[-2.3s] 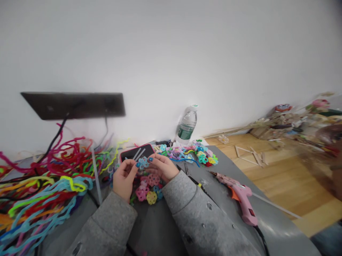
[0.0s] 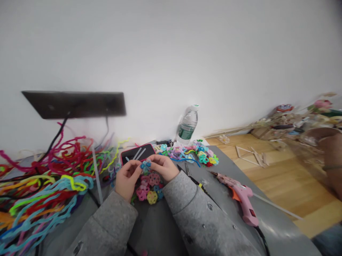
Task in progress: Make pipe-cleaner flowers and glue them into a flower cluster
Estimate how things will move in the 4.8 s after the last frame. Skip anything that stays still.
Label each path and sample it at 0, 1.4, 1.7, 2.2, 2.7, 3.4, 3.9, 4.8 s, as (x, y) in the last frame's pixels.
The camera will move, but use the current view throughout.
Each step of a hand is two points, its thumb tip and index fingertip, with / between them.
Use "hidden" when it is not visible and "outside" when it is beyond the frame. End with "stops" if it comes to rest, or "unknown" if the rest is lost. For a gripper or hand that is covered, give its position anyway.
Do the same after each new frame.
blue pipe-cleaner flower: (146, 166) (148, 169) (148, 169) (146, 170) (144, 171) (147, 161) (140, 161) (141, 161)
left hand: (142, 166)/(141, 165) (134, 161)/(134, 160) (134, 161)/(135, 160) (135, 161)/(136, 160) (136, 161)/(136, 161) (140, 163)/(140, 162) (139, 163)/(138, 163) (139, 163)/(136, 162)
right hand: (146, 163)/(147, 164) (151, 164)/(152, 167) (152, 164)/(152, 167) (149, 168)/(151, 168) (149, 170)/(147, 170) (150, 159)/(153, 159) (148, 163)/(149, 161) (147, 166)/(148, 163)

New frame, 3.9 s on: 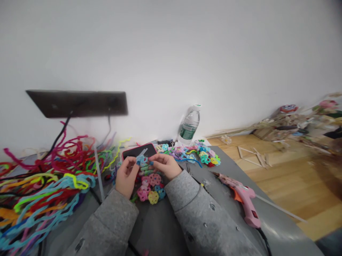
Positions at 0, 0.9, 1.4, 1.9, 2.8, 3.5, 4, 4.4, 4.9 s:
blue pipe-cleaner flower: (142, 161) (142, 161) (140, 164) (144, 170) (147, 171) stops
left hand: (140, 162)/(139, 163) (140, 162)/(138, 161) (136, 164)/(136, 162) (139, 167)/(142, 166) (141, 169)/(145, 165) (139, 168)/(141, 164) (144, 170)/(146, 161) (143, 164)/(141, 162) (143, 166)/(141, 160)
right hand: (149, 162)/(150, 160) (148, 165)/(149, 163) (155, 155)/(155, 152) (155, 156)/(155, 152) (150, 169)/(147, 165) (151, 171)/(150, 169) (151, 167)/(151, 166) (148, 164)/(151, 167) (155, 154)/(151, 163)

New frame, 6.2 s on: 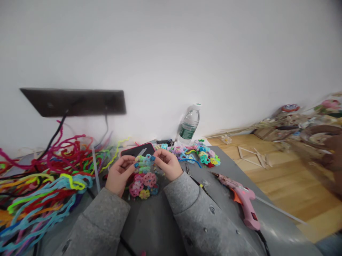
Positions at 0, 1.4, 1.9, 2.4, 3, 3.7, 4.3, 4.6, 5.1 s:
multicolored pipe-cleaner flower cluster: (144, 179) (141, 177) (138, 176) (137, 176) stops
left hand: (137, 164)/(134, 159) (134, 161)/(129, 158) (131, 161)/(126, 157) (132, 161)/(127, 157) (132, 161)/(127, 157) (132, 161)/(128, 158) (130, 161)/(125, 157) (132, 161)/(127, 158) (132, 162)/(129, 159)
right hand: (152, 157)/(155, 159) (150, 165)/(153, 163) (146, 174)/(148, 173) (147, 176)/(148, 176) (144, 178)/(145, 176) (150, 161)/(148, 166) (144, 175)/(146, 173) stops

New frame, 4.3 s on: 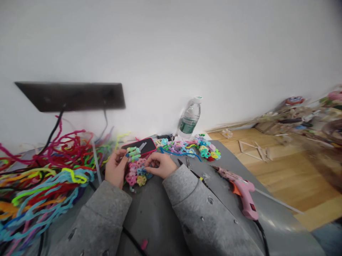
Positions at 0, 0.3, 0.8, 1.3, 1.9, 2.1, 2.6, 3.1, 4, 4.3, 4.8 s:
multicolored pipe-cleaner flower cluster: (138, 171) (137, 172) (137, 172) (140, 172) (141, 172) (141, 173) (142, 174) (141, 177) (141, 178) (144, 176) (144, 175)
left hand: (130, 155)/(126, 152) (132, 156)/(128, 152) (132, 156)/(129, 153) (136, 158)/(135, 153) (134, 155)/(132, 152) (134, 155)/(133, 153) (137, 161)/(138, 160) (137, 162)/(138, 161) (138, 163)/(139, 162) (142, 170)/(142, 166) (141, 170)/(143, 169)
right hand: (145, 169)/(146, 167) (143, 171)/(145, 170) (145, 170)/(144, 168) (146, 169)/(144, 168) (154, 149)/(153, 155) (155, 148)/(153, 155) (147, 160)/(151, 162) (144, 174)/(143, 174) (145, 171)/(146, 167) (151, 157)/(154, 157) (152, 154)/(154, 155)

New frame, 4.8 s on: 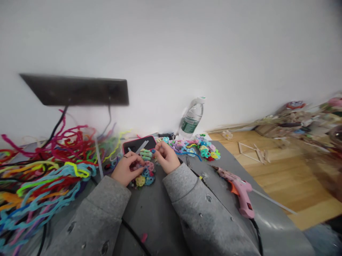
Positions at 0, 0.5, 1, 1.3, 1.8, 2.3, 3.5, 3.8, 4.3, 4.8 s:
pink hot glue gun: (239, 186) (239, 186) (239, 186) (239, 185) (242, 183) (269, 171) (167, 171) (168, 171) (170, 173) (180, 172)
left hand: (143, 167)/(144, 166) (142, 168)/(144, 167) (139, 168)/(140, 168) (141, 170)/(143, 172) (142, 170)/(144, 165) (140, 170)/(140, 171) stops
right hand: (154, 152)/(156, 153) (182, 153)/(183, 152) (248, 209)/(254, 224) (235, 199)/(247, 215) (244, 198)/(244, 203) (250, 189)/(247, 186) (168, 191)/(165, 188) (166, 191)/(167, 189) (168, 193)/(171, 193) (177, 188)/(174, 189)

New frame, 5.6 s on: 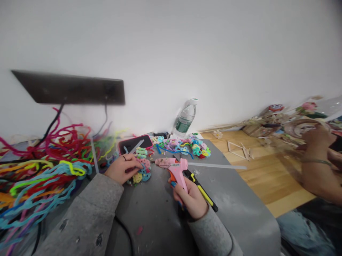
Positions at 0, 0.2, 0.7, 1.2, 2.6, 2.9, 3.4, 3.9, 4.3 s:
pink hot glue gun: (175, 168) (175, 167) (175, 167) (191, 169) (236, 183) (225, 182) stops
right hand: (172, 181)/(169, 182) (172, 181)/(169, 182) (173, 181)/(169, 182) (189, 183)/(184, 190) (231, 188)/(229, 206) (222, 184)/(226, 204) (228, 193)/(230, 207) (156, 153)/(159, 158) (143, 154)/(144, 157)

